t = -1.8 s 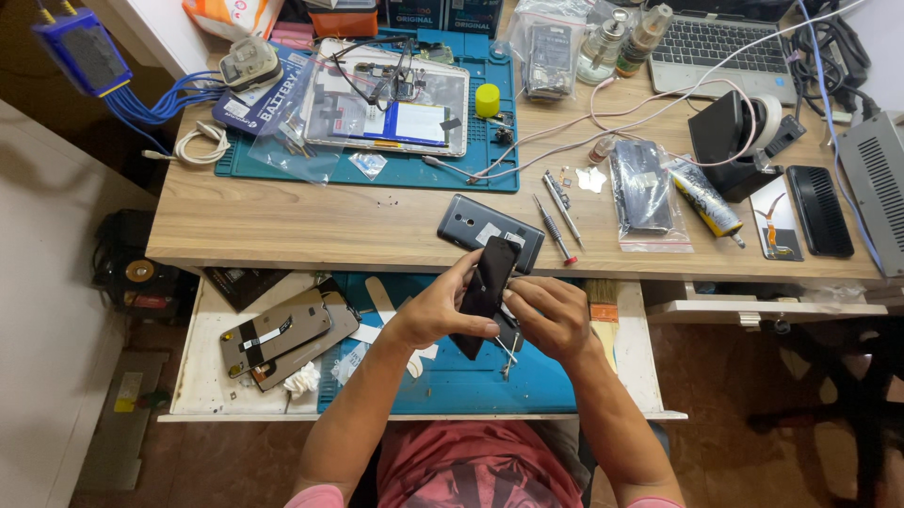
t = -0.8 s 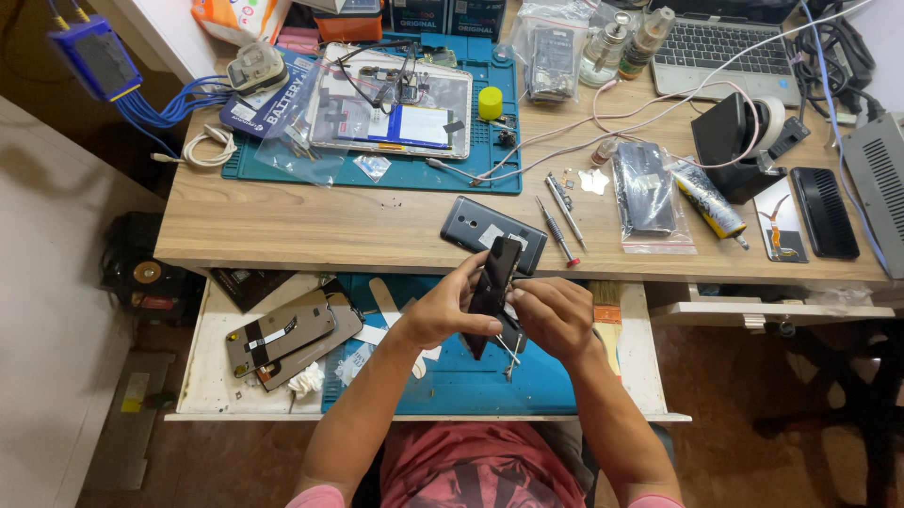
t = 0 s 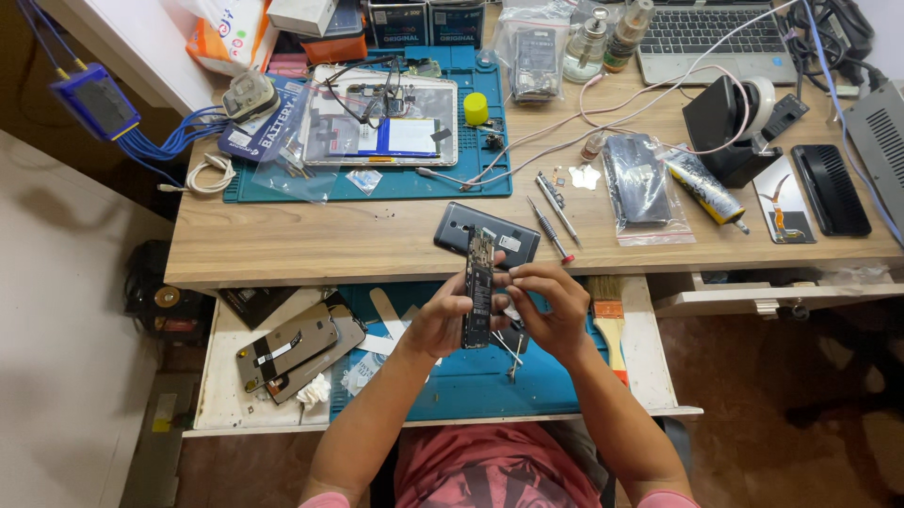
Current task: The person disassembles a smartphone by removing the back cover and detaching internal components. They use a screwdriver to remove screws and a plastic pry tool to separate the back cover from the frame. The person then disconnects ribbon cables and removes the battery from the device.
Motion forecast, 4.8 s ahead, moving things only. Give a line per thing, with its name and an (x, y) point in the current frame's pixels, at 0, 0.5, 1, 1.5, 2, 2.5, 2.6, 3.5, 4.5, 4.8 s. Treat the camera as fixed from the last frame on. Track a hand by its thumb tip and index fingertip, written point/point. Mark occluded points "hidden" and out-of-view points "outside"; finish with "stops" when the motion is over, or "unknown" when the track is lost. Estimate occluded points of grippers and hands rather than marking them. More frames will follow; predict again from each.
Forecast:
black smartphone without back cover: (479, 288) (471, 286) (468, 264) (466, 259) (464, 260) (465, 262) stops
left hand: (470, 305)/(505, 257) (461, 300)/(495, 251) (474, 276)/(453, 232) (407, 255)/(446, 228) (406, 252)/(443, 228) (411, 252)/(448, 231) (413, 252)/(449, 231) (484, 289)/(456, 236) (487, 288)/(454, 233) (486, 289)/(450, 231)
right hand: (509, 283)/(514, 283) (507, 281)/(507, 281) (498, 296)/(483, 282) (493, 300)/(482, 274) (479, 311)/(477, 273) (477, 312)/(477, 273) (478, 313)/(479, 272) (470, 326)/(476, 276) (470, 325)/(474, 279) (470, 327)/(473, 285)

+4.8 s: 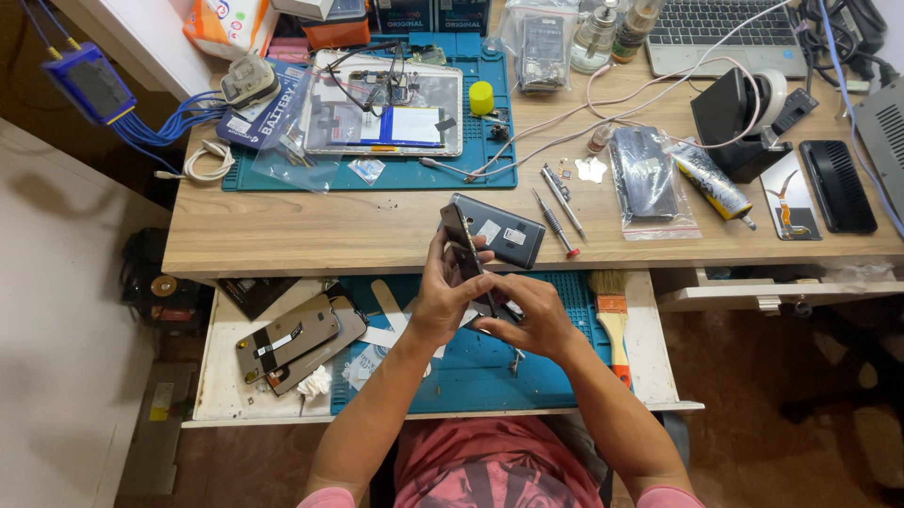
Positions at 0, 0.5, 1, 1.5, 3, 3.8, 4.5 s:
black smartphone without back cover: (469, 261) (469, 262) (475, 263) (480, 271) (513, 294) (495, 284) (506, 305)
left hand: (493, 283)/(456, 223) (493, 283)/(459, 224) (487, 287)/(473, 226) (469, 300)/(504, 247) (513, 337)/(514, 267) (471, 293)/(521, 287) (494, 318)/(529, 307)
right hand: (476, 322)/(480, 279) (478, 321)/(479, 278) (473, 327)/(484, 272) (514, 280)/(518, 255) (522, 276)/(532, 273) (530, 272)/(528, 262) (553, 287)/(559, 225)

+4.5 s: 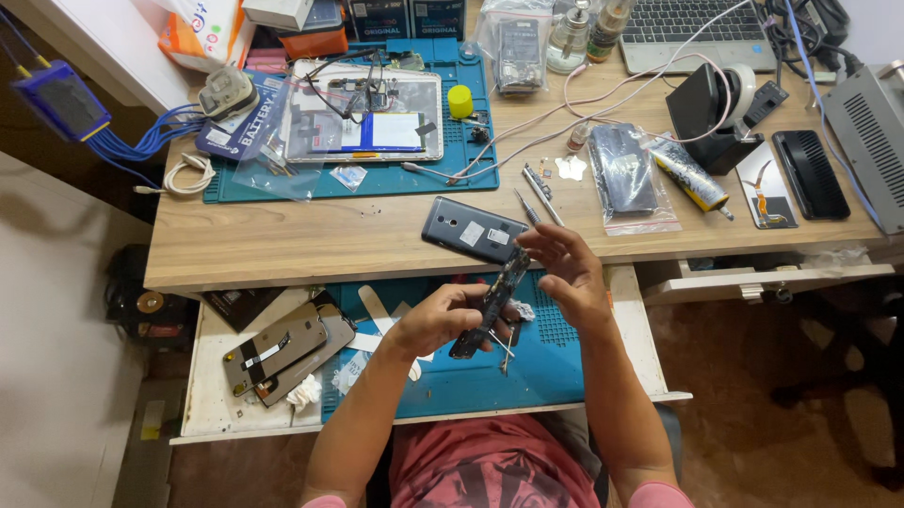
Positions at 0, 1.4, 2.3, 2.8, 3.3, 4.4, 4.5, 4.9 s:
black smartphone without back cover: (492, 303) (477, 272) (481, 269) (484, 272) (482, 272) (487, 281) (489, 279) (499, 293)
left hand: (479, 317)/(515, 305) (476, 280)/(475, 248) (481, 277)/(479, 249) (485, 278)/(482, 250) (484, 278)/(481, 250) (490, 289)/(487, 256) (490, 287)/(487, 255) (503, 301)/(509, 269)
right hand: (537, 283)/(541, 222) (747, 204)/(744, 212) (754, 129)/(758, 128) (760, 129)/(778, 135) (764, 134)/(777, 116) (757, 164)/(796, 146) (787, 153)/(822, 132) (604, 269)/(629, 203)

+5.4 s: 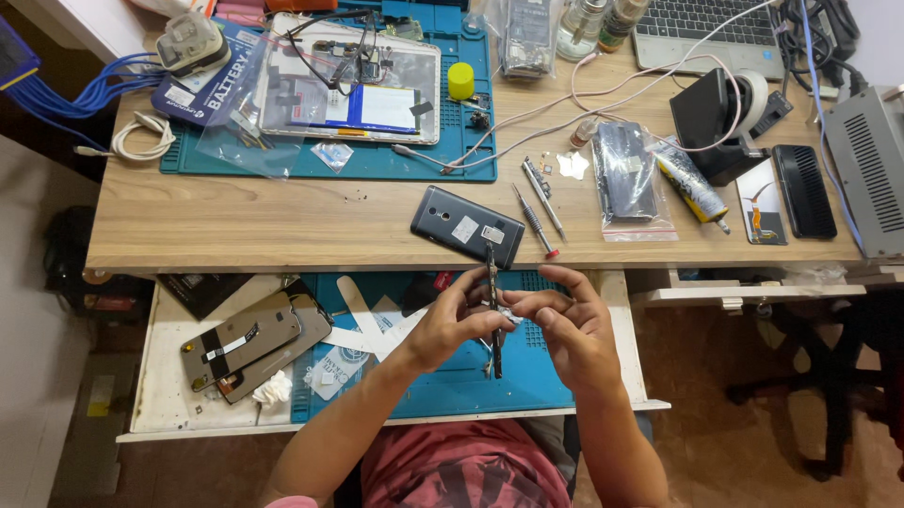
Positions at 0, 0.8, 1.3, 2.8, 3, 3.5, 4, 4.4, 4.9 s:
black smartphone without back cover: (494, 310) (484, 281) (496, 305) (500, 306) (500, 306) (486, 284) (480, 283) (481, 286) (480, 292)
left hand: (499, 320)/(498, 269) (474, 305)/(472, 249) (483, 298)/(497, 295) (486, 301)/(498, 291) (483, 300)/(498, 290) (487, 300)/(478, 262) (480, 290)/(481, 273) (477, 291)/(482, 282) (476, 306)/(478, 290)
right hand: (544, 314)/(545, 266) (543, 320)/(554, 279) (516, 324)/(528, 291) (500, 295)/(501, 283) (502, 291)/(499, 291) (528, 298)/(521, 302) (534, 313)/(522, 312) (523, 304)/(510, 307) (525, 318)/(516, 314)

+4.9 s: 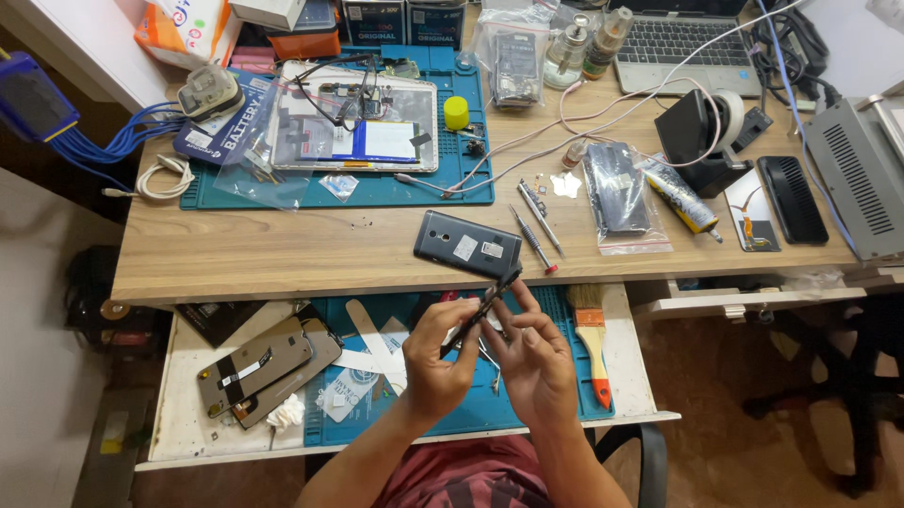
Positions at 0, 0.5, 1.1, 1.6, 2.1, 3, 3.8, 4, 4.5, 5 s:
black smartphone without back cover: (480, 310) (478, 289) (476, 241) (470, 246) (465, 248) stops
left hand: (477, 324)/(478, 309) (497, 324)/(473, 295) (506, 267)/(470, 236) (507, 274)/(464, 240) (507, 273)/(463, 237) (507, 280)/(464, 244) (506, 282)/(465, 249) (507, 282)/(465, 248) (508, 280)/(465, 247) (501, 272)/(465, 240)
right hand: (524, 333)/(516, 330) (505, 307)/(492, 302) (511, 241)/(502, 242) (490, 249)/(483, 255) (484, 253)/(477, 258) (483, 254)/(478, 261) (478, 257)/(476, 262) stops

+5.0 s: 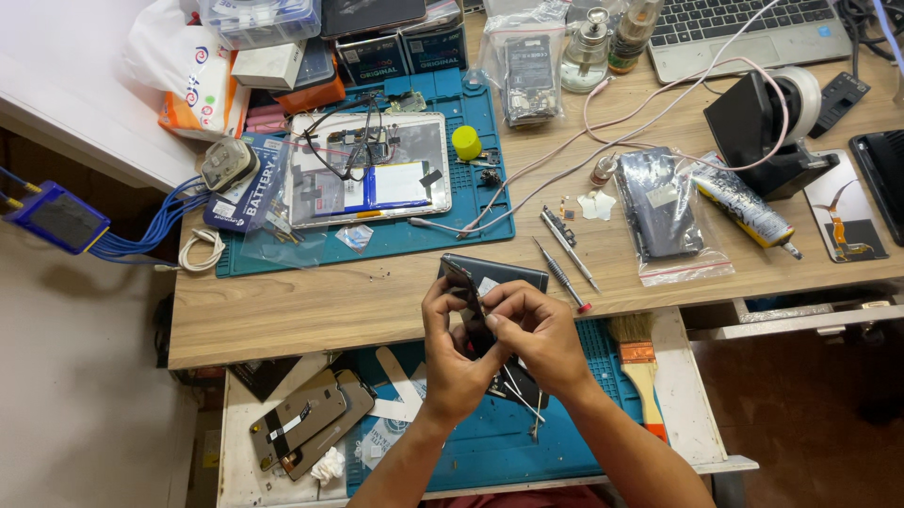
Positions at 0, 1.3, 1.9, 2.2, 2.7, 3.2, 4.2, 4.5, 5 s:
black smartphone without back cover: (470, 310) (470, 311) (469, 313) (477, 317) (509, 350) (508, 352) (518, 364) stops
left hand: (512, 336)/(471, 305) (508, 334)/(469, 301) (507, 329)/(465, 312) (514, 338)/(471, 309) (522, 366)/(507, 314) (524, 367)/(511, 318) (536, 382)/(519, 329) stops
right hand: (492, 319)/(495, 323) (493, 315)/(497, 310) (492, 319)/(494, 321) (501, 319)/(503, 315) (518, 342)/(514, 340) (519, 341)/(513, 339) (528, 346)/(517, 354) (530, 349)/(518, 355) (532, 356)/(531, 354)

